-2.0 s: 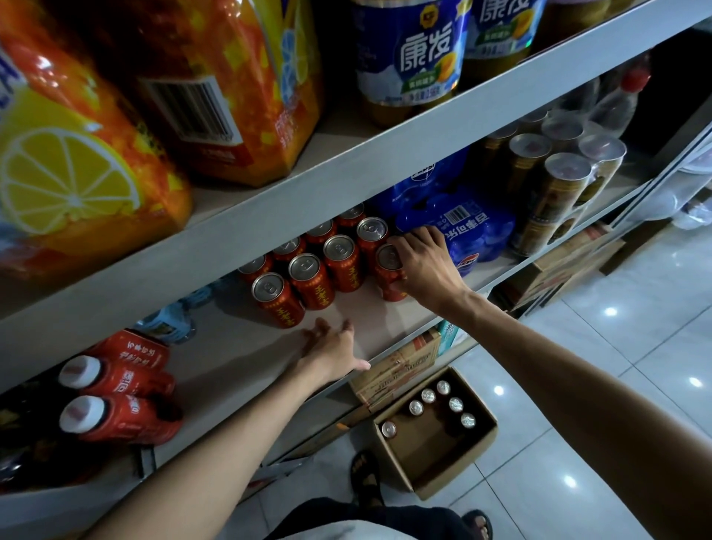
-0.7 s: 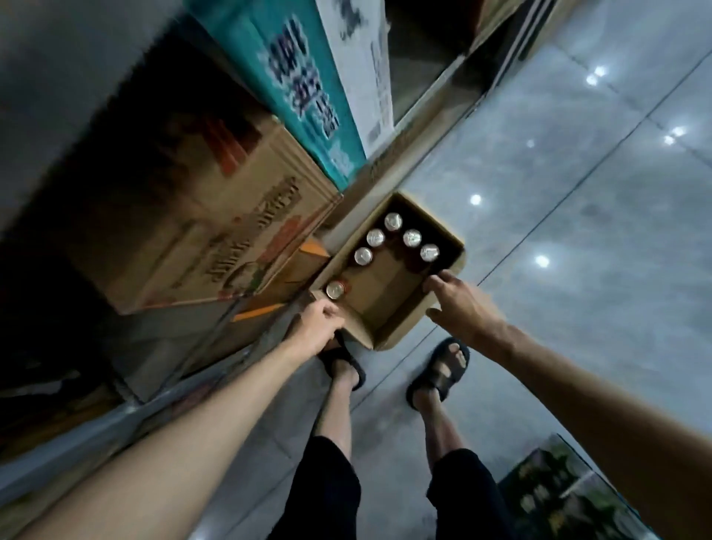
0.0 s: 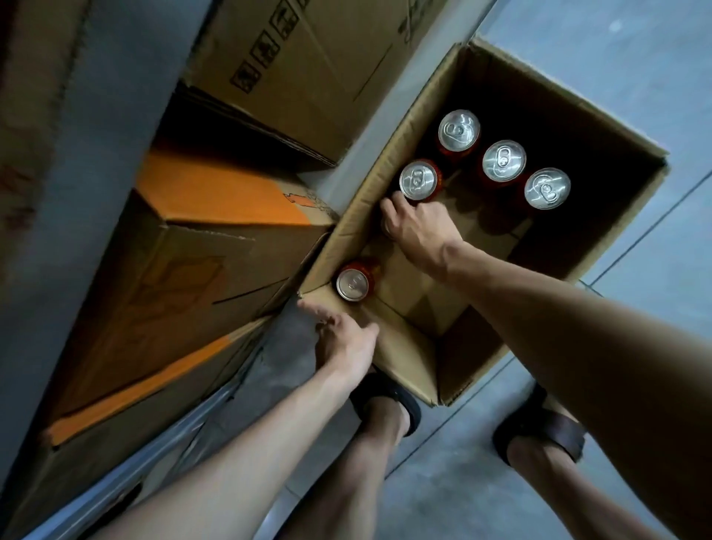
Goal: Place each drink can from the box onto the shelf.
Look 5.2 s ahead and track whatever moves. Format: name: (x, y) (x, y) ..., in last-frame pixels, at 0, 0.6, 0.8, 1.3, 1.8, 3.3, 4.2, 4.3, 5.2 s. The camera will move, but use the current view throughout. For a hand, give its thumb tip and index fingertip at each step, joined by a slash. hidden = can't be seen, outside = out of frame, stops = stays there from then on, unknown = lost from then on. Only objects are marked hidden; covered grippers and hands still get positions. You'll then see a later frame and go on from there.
red drink can: (394, 222) (540, 329) hidden hidden hidden hidden hidden hidden hidden
left hand: (367, 323)/(296, 304) (474, 408)/(380, 263) unknown
right hand: (399, 220)/(393, 203) (587, 299)/(573, 290) unknown

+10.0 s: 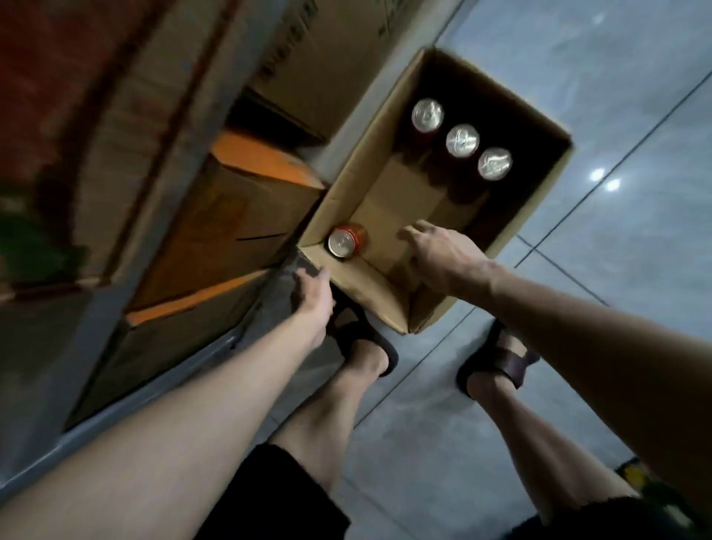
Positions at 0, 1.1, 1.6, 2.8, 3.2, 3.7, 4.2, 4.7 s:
red drink can: (346, 241) (434, 235) hidden hidden hidden hidden hidden hidden
left hand: (327, 267)/(314, 270) (417, 295)/(387, 192) unknown
right hand: (407, 252)/(396, 234) (467, 169)/(459, 206) unknown

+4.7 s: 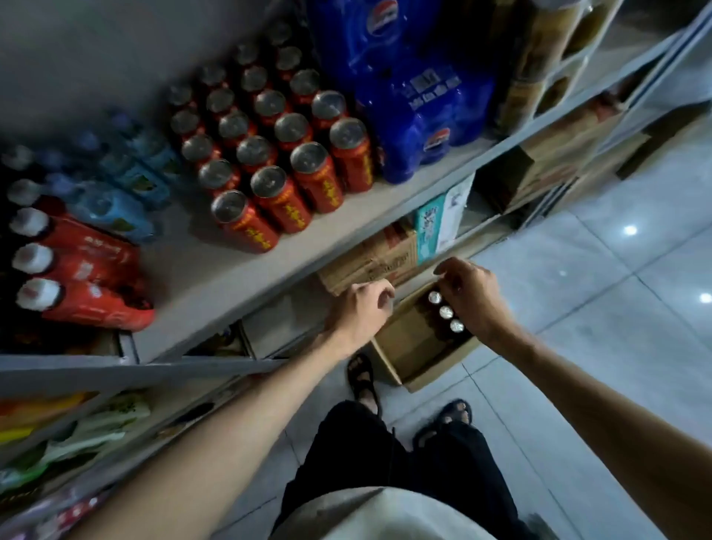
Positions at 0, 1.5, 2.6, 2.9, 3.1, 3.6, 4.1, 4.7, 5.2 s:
red drink can: (456, 326) (441, 333) (435, 253) (364, 229) (355, 196) (356, 191) (353, 191) (351, 189) (364, 189)
left hand: (387, 303)/(393, 299) (412, 334)/(415, 313) (448, 296)/(444, 247) (383, 268)/(364, 226) (341, 269)/(317, 223) (316, 264)/(293, 241) (306, 254)/(295, 239) (329, 273)/(313, 241) (417, 325)/(416, 316)
right hand: (446, 284)/(435, 275) (441, 330)/(452, 331) (440, 234)/(433, 196) (359, 224)/(360, 175) (355, 210)/(344, 150) (358, 207)/(342, 154) (358, 205)/(341, 152) (368, 219)/(365, 156) (489, 335)/(485, 326)

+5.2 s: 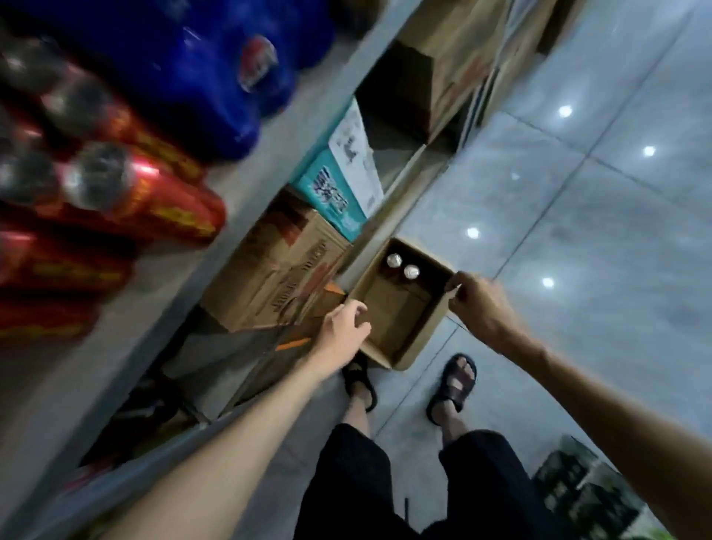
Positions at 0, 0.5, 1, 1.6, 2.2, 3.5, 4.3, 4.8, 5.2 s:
red drink can: (411, 273) (411, 273) (408, 275) (418, 286) (455, 205) (87, 263) (111, 264) (91, 269) (92, 252)
left hand: (365, 327)/(362, 313) (379, 305)/(369, 279) (377, 313)/(370, 281) (405, 312)/(404, 281) (483, 284)/(439, 218) (103, 379)/(54, 364) (107, 372)/(51, 352) (100, 382)/(57, 367) (290, 371)/(291, 353)
right hand: (454, 306)/(447, 296) (407, 305)/(417, 279) (405, 276)/(412, 264) (422, 284)/(420, 271) (481, 171)/(451, 141) (92, 286)/outside (121, 280)/(23, 224) (105, 300)/outside (370, 333)/(355, 327)

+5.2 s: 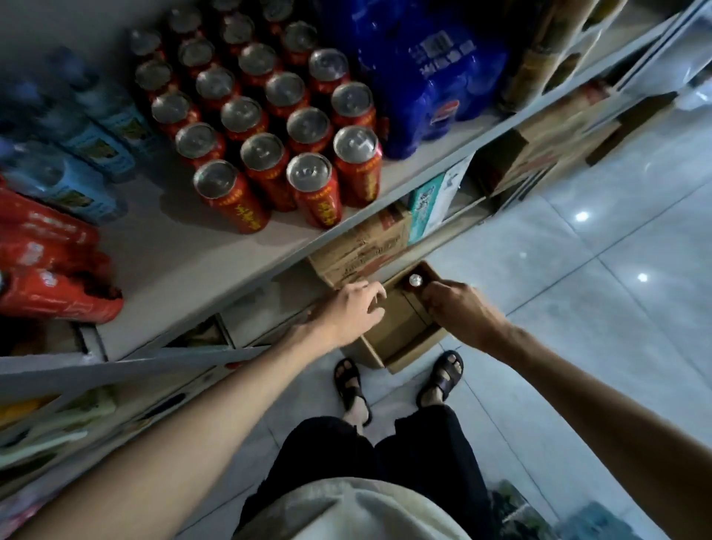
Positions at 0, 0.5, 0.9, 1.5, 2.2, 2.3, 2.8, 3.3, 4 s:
red drink can: (415, 282) (415, 282) (415, 282) (419, 305) (473, 261) (479, 253) (340, 218) (244, 212) (264, 220)
left hand: (380, 308)/(379, 298) (401, 304)/(398, 291) (393, 308)/(389, 280) (407, 313)/(400, 295) (480, 274)/(474, 265) (484, 270)/(477, 252) (352, 276)/(333, 188) (258, 279)/(210, 240) (252, 270)/(230, 246)
right hand: (437, 305)/(428, 297) (450, 312)/(447, 306) (416, 290)/(419, 277) (421, 301)/(425, 302) (491, 238)/(471, 228) (494, 224)/(472, 221) (341, 215)/(339, 156) (248, 238)/(223, 158) (273, 237)/(247, 172)

